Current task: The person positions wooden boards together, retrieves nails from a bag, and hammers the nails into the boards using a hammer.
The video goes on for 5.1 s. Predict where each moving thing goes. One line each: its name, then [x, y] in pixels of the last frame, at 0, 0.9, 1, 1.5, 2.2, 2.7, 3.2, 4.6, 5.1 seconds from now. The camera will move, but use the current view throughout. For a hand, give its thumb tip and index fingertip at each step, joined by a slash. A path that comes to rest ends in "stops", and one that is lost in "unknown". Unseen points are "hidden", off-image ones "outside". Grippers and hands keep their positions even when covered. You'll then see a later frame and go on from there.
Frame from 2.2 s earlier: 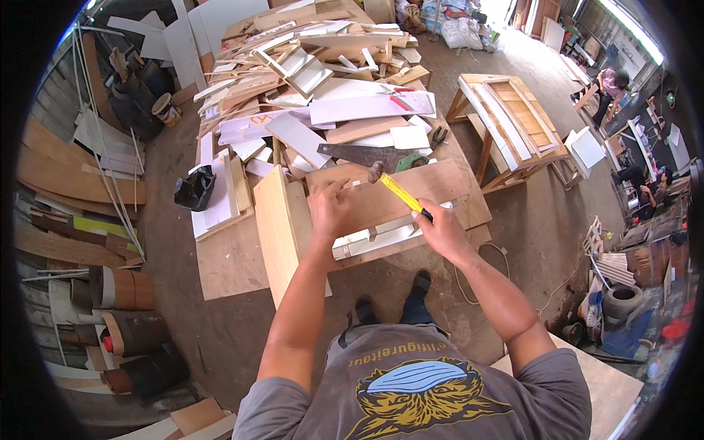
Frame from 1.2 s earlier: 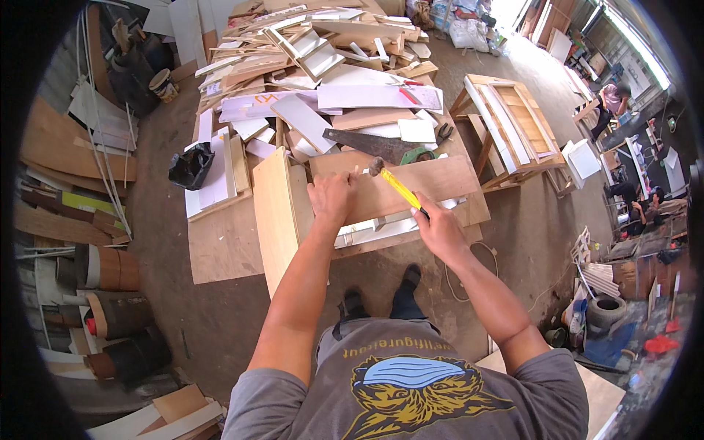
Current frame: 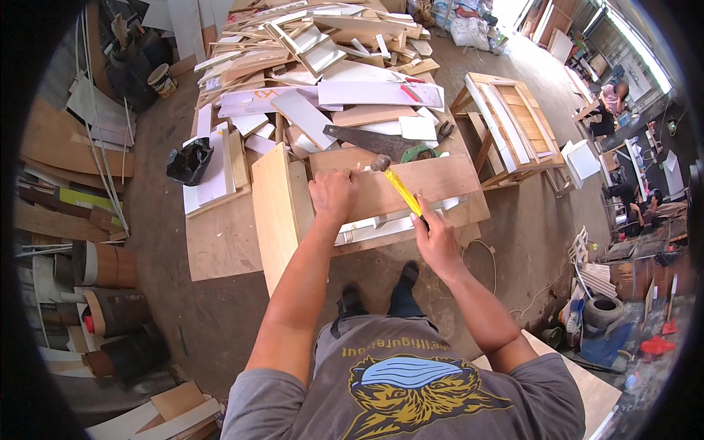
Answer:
yellow-handled hammer: [401, 189] [398, 188] [394, 188] [395, 184] [395, 185] [395, 184] [384, 184] [256, 223] [303, 197]
left hand: [357, 170]/[346, 179] [357, 170]/[347, 179] [356, 170]/[347, 179] [357, 171]/[348, 180] [356, 172]/[348, 179] [357, 170]/[346, 179] [346, 177]/[340, 174] [248, 235]/[244, 235] [303, 228]/[305, 220]
right hand: [414, 217]/[419, 195] [411, 214]/[416, 194] [409, 214]/[413, 195] [412, 212]/[417, 193] [413, 210]/[417, 192] [411, 211]/[415, 196] [396, 214]/[402, 211] [257, 244]/[269, 243] [297, 227]/[306, 230]

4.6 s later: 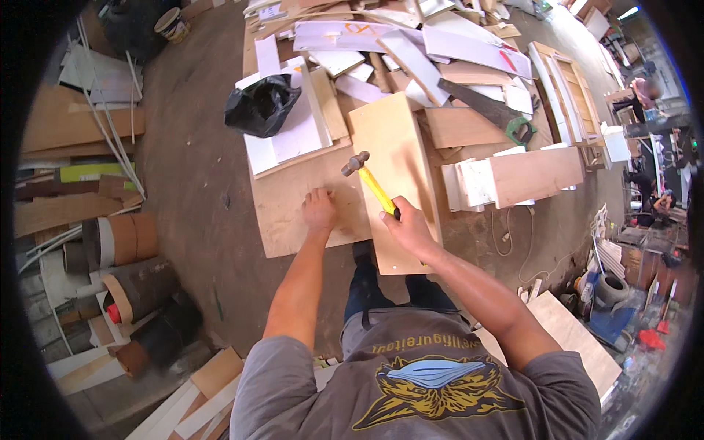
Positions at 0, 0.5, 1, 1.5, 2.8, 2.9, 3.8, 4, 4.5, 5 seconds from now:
yellow-handled hammer: [375, 189] [470, 172] [536, 181] [537, 189] [545, 159] [546, 161] [540, 175] [543, 182] stops
small metal nail: hidden [450, 206] [520, 210] [526, 219] [510, 167] [510, 167] [510, 165] [510, 166] [509, 167] hidden
left hand: [334, 195]/[329, 195] [459, 204]/[457, 194] [518, 206]/[514, 195] [524, 216]/[522, 210] [511, 168]/[505, 165] stops
right hand: [380, 215]/[391, 213] [466, 206]/[467, 208] [532, 209]/[529, 214] [534, 216]/[532, 219] [542, 180]/[544, 187] [542, 181]/[545, 189] [542, 197]/[543, 199] [546, 201]/[547, 200] stops

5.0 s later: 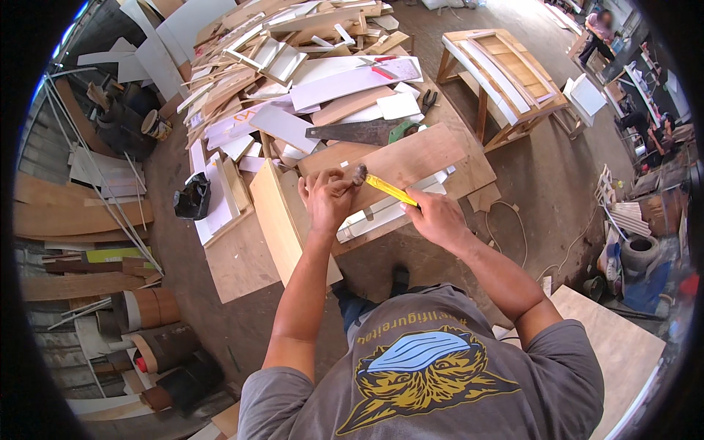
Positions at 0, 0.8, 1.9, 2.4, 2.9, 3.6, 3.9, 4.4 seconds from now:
left hand: [357, 189]/[351, 184] [356, 189]/[349, 185] [340, 179]/[336, 171] stops
right hand: [405, 206]/[409, 198] [406, 206]/[406, 187] [404, 206]/[403, 186] [403, 209]/[403, 189] stops

